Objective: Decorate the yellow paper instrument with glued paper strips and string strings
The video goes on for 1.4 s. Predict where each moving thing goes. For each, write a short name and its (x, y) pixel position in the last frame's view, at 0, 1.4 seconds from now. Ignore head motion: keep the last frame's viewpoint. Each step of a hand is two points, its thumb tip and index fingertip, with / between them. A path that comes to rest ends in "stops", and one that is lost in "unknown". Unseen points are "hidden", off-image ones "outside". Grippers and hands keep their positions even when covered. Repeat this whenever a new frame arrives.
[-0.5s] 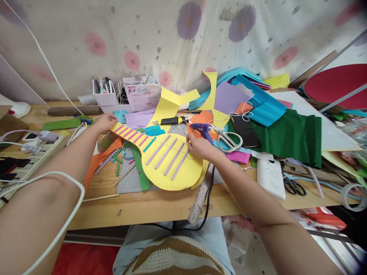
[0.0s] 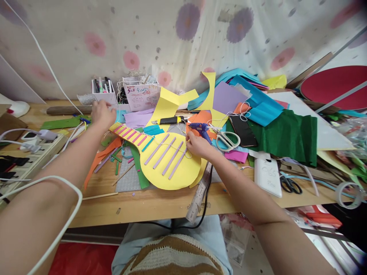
thin white string: (163, 142) (178, 141)
left hand: (116, 109)/(111, 106) (178, 146)/(176, 151)
right hand: (189, 142)/(186, 140) (178, 146)/(181, 149)

